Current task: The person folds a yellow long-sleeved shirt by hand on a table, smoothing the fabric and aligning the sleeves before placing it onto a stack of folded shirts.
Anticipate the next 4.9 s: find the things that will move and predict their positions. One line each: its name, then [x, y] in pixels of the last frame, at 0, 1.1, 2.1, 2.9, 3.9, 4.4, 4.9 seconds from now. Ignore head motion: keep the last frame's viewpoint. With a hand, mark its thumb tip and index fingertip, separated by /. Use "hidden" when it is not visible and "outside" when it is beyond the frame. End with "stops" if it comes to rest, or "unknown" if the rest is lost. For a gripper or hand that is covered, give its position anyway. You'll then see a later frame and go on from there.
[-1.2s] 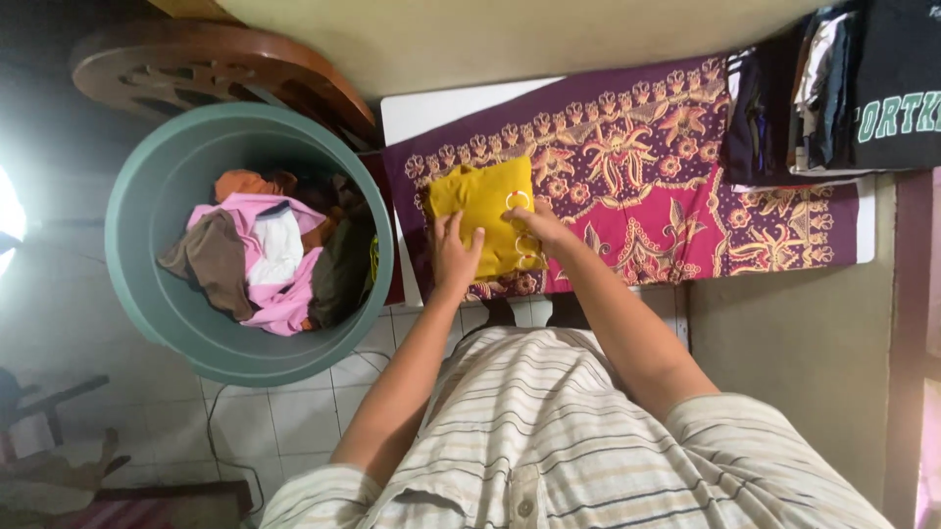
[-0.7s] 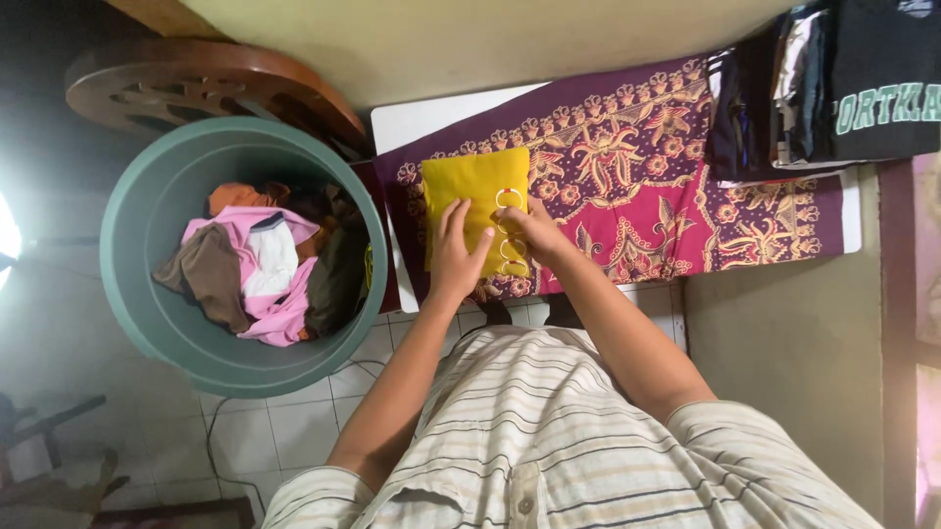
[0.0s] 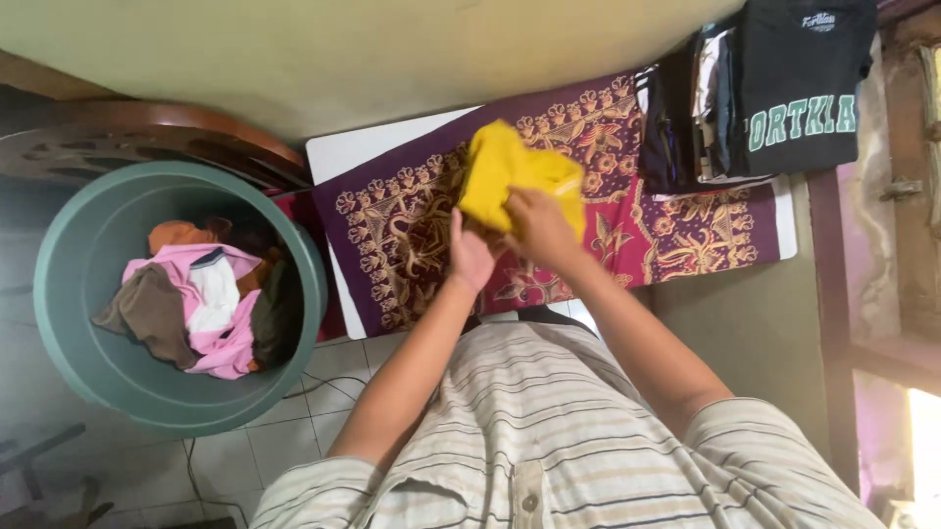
folded yellow shirt: [520, 184] [516, 203] [518, 202] [644, 159] outside outside outside
left hand: [452, 211]/[491, 202] [478, 212]/[460, 186] [501, 210]/[487, 191] [599, 155]/[596, 128] outside [871, 13]/[853, 9] outside
right hand: [506, 233]/[506, 206] [516, 202]/[511, 167] [559, 200]/[542, 205] [695, 159]/[691, 145] outside outside outside

